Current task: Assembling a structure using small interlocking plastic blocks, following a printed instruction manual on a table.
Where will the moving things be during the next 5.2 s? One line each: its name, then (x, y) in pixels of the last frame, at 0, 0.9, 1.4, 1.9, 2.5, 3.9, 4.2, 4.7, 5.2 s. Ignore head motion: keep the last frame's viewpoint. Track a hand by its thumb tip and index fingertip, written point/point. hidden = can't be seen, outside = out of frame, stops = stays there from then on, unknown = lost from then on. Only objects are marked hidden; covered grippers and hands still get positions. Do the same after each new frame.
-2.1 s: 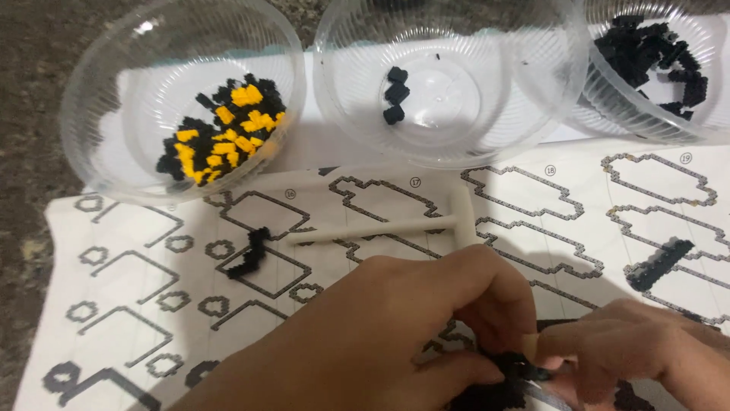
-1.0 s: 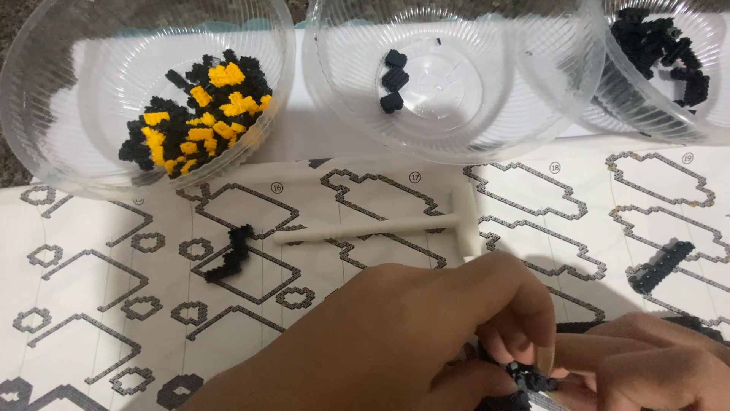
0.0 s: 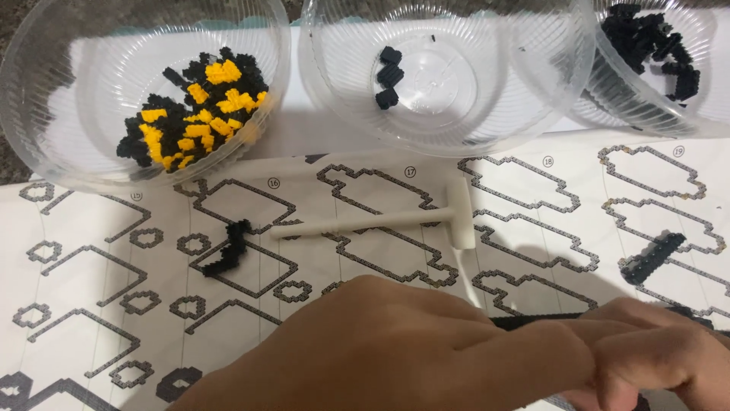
black and yellow block frame assembly: (547, 325) (545, 379) (554, 396) (545, 381) (533, 382) (535, 404) (539, 380) (535, 378) (530, 378)
left hand: (462, 361)/(523, 333) (458, 358)/(513, 333) (467, 346)/(520, 323) (469, 344)/(521, 321) (460, 333)/(502, 309) (463, 321)/(501, 299) (461, 322)/(498, 300) (460, 311)/(493, 293) (457, 308)/(485, 286)

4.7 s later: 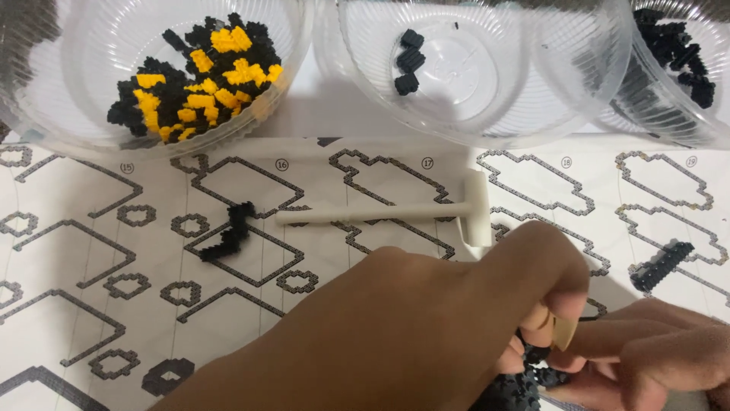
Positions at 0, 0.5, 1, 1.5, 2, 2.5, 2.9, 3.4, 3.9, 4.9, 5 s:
small white plastic mallet: (394, 211) (394, 211) (394, 211) (394, 211) (394, 211) (394, 211) (441, 212) (556, 367) (563, 379) (569, 391) (576, 400)
black and yellow block frame assembly: (547, 379) (544, 379) (548, 379) (550, 381) (524, 373) (509, 367) outside outside outside outside outside
left hand: (484, 307)/(525, 289) (482, 304)/(517, 281) (485, 297)/(520, 275) (488, 297)/(520, 277) (492, 292)/(523, 271) (457, 276)/(484, 242) (435, 236)/(440, 192) outside outside outside outside
right hand: (558, 391)/outside (553, 391)/outside (559, 397)/outside (552, 396)/outside (629, 382)/(613, 378) (532, 359)/(540, 360) outside/(593, 353) outside/(604, 365) outside/(595, 391) stops

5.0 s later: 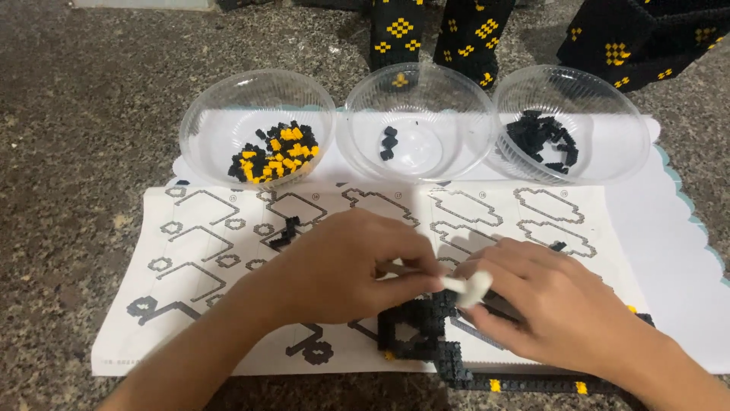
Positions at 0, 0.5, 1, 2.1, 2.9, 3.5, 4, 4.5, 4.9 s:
small white plastic mallet: (452, 283) (448, 281) (449, 282) (413, 224) (406, 230) (408, 238) (410, 244) stops
black and yellow block frame assembly: (502, 338) (504, 337) (508, 339) (536, 342) (557, 328) (540, 306) (536, 295) (529, 291) (527, 293)
left hand: (438, 283)/(428, 283) (438, 282)/(429, 284) (437, 286)/(431, 286) (410, 233)/(408, 218) (422, 242)/(417, 210) (450, 246)/(447, 225) (453, 310)/(451, 269) (457, 317)/(449, 270) (460, 316)/(442, 277)
right hand: (463, 306)/(471, 290) (464, 308)/(474, 291) (465, 308)/(470, 292) (526, 306)/(514, 282) (568, 308)/(561, 278) (538, 285)/(535, 272) (538, 281)/(530, 268) (547, 285)/(545, 274) (549, 284)/(548, 279)

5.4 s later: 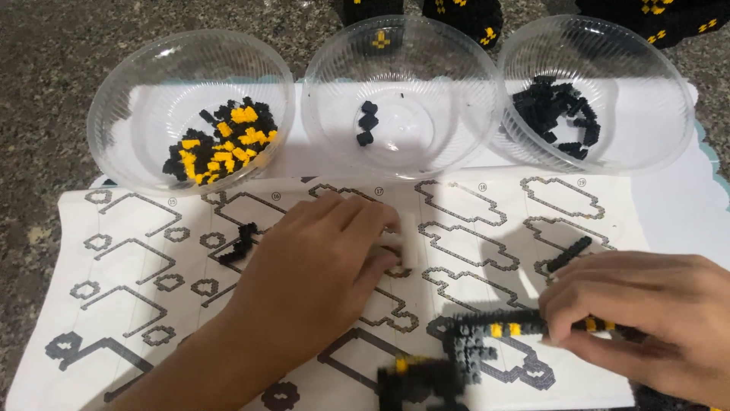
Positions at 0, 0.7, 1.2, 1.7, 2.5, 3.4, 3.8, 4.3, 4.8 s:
black and yellow block frame assembly: (536, 369) (545, 366) (548, 360) (554, 369) stops
clear plastic bowl with a few black blocks: (401, 98) (401, 98) (401, 98) (401, 98) (401, 98) (394, 91) (378, 98) (387, 106) (391, 107)
small black block: hidden hidden hidden hidden hidden (362, 136) (344, 121) (344, 391) (393, 365)
left hand: (391, 256)/(389, 229) (400, 241)/(416, 220) (399, 236)/(411, 211) (389, 248)/(411, 225) (428, 283)/(442, 254) (292, 174)/(332, 140) (310, 163)/(318, 107) (276, 135)/(303, 101) (299, 167)/(308, 128)
right hand: (552, 335)/(559, 340) (552, 334)/(546, 316) (561, 325)/(551, 317) (608, 275)/(581, 253) (618, 247)/(598, 231) (373, 147)/(349, 145) (364, 120)/(349, 132) (397, 181)/(374, 173) (343, 357)/(323, 353)

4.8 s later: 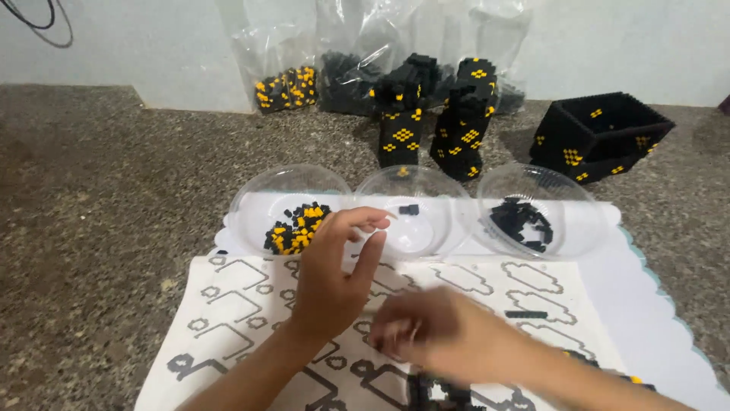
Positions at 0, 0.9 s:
small black block: (418, 368) (477, 329)
left hand: (383, 238)/(386, 223) (492, 325)/(486, 325)
right hand: (390, 351)/(378, 348) (493, 321)/(484, 289)

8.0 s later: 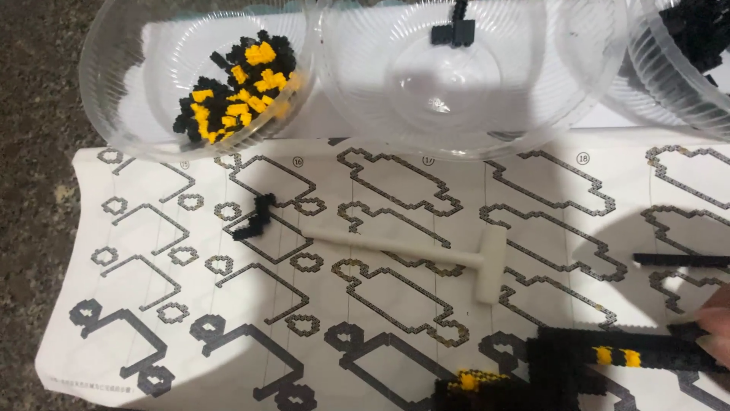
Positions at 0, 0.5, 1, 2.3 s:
black and yellow block frame assembly: hidden (605, 375) (651, 382) (692, 388)
small black block: hidden hidden (635, 351) (647, 398)

